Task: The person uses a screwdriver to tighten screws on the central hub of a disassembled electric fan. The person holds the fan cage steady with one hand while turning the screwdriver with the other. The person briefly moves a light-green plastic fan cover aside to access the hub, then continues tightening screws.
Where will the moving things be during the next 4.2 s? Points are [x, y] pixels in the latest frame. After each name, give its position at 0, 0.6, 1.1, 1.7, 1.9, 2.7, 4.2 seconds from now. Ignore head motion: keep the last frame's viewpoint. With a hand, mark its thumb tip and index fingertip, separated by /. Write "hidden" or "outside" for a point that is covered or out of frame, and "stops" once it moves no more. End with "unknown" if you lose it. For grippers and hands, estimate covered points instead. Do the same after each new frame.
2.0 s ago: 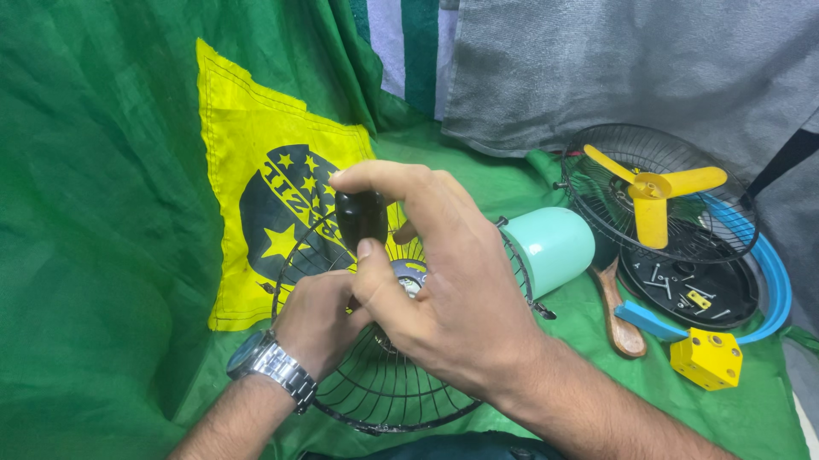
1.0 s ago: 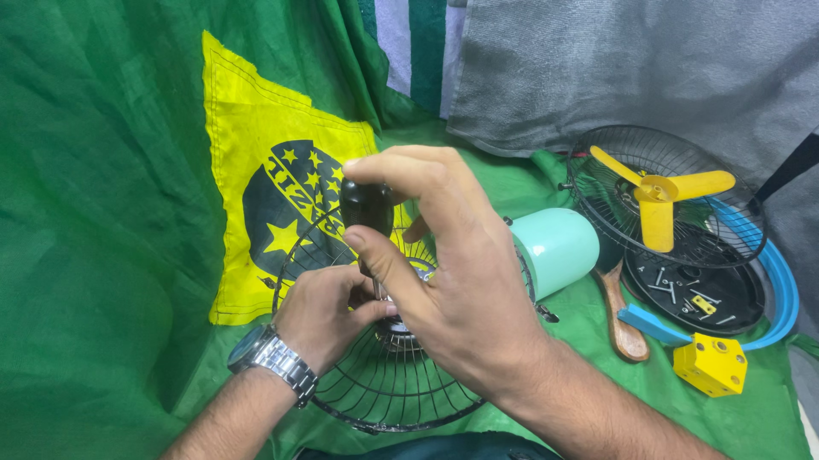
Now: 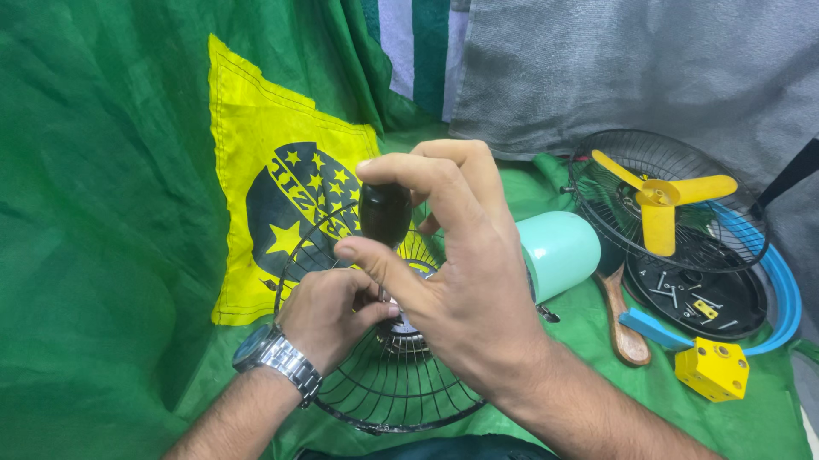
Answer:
left hand: [393, 313]/[375, 305] [397, 310]/[377, 301] [394, 312]/[374, 305] [396, 310]/[375, 302] [397, 311]/[379, 299] [394, 307]/[387, 293] [394, 305]/[376, 297]
right hand: [346, 251]/[375, 169] [349, 233]/[367, 157] [355, 247]/[373, 172] [359, 241]/[382, 172] [368, 232]/[378, 166] [384, 226]/[376, 142] [361, 247]/[372, 147]

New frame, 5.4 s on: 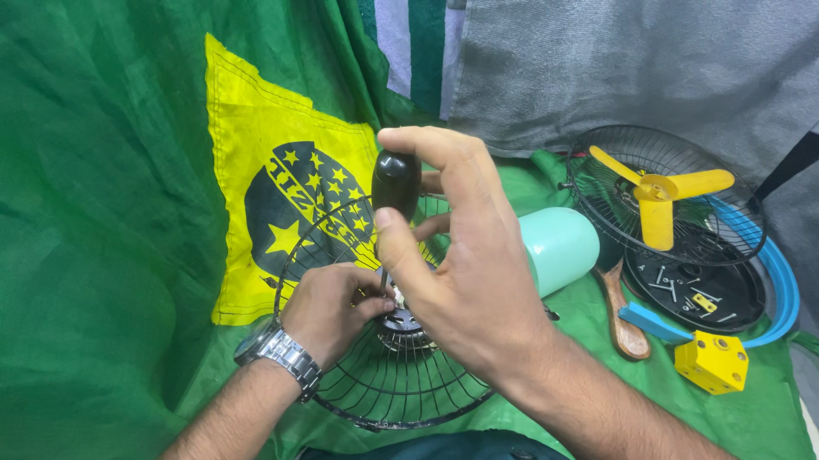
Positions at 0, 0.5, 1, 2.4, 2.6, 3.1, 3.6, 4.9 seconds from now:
black-handled screwdriver: [395, 202] [390, 209] [409, 207] [474, 313] [486, 314] [460, 279] [495, 290] [466, 279]
small metal screw: hidden hidden hidden [381, 256] [395, 269] [414, 283] [453, 282] hidden
left hand: [392, 306]/[385, 294] [400, 309]/[377, 299] [390, 304]/[389, 291] [378, 266]/[393, 252] [384, 269]/[395, 258] [403, 275]/[402, 270] [440, 269]/[444, 266] [401, 291]/[423, 283]
right hand: [387, 221]/[397, 139] [362, 225]/[374, 137] [400, 223]/[394, 153] [478, 339]/[477, 314] [474, 326]/[468, 315] [418, 284]/[422, 277] [457, 280]/[453, 292] [445, 290]/[435, 262]

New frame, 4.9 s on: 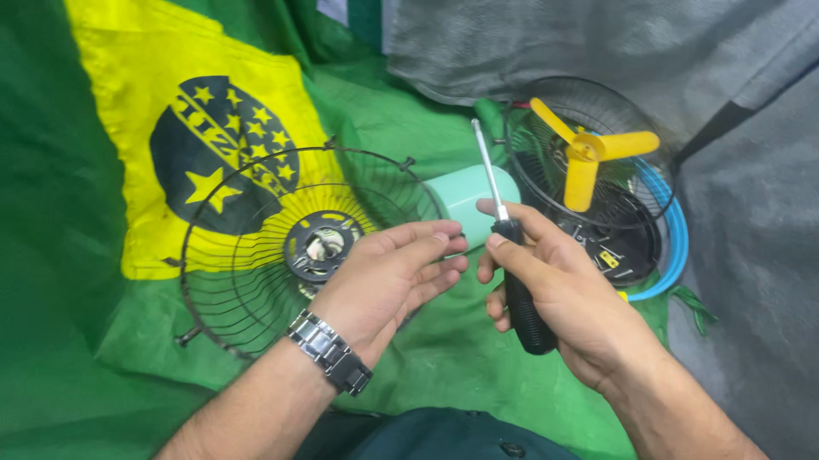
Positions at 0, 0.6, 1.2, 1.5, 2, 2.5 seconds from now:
black-handled screwdriver: [509, 234] [491, 257] [520, 271] [533, 266] [595, 234] [467, 279]
black wire rear fan cage: [317, 250] [317, 250] [317, 250] [388, 268] [377, 231] [346, 223]
left hand: [440, 237]/[459, 233] [390, 263]/[388, 243] [307, 225]/[282, 172] [292, 228]/[292, 201] [258, 216]/[266, 195] [239, 242]/[241, 218]
right hand: [488, 242]/[474, 213] [478, 277]/[498, 247] [498, 282]/[514, 258] [511, 284]/[523, 256] [573, 229]/[572, 214] [461, 302]/[472, 261]

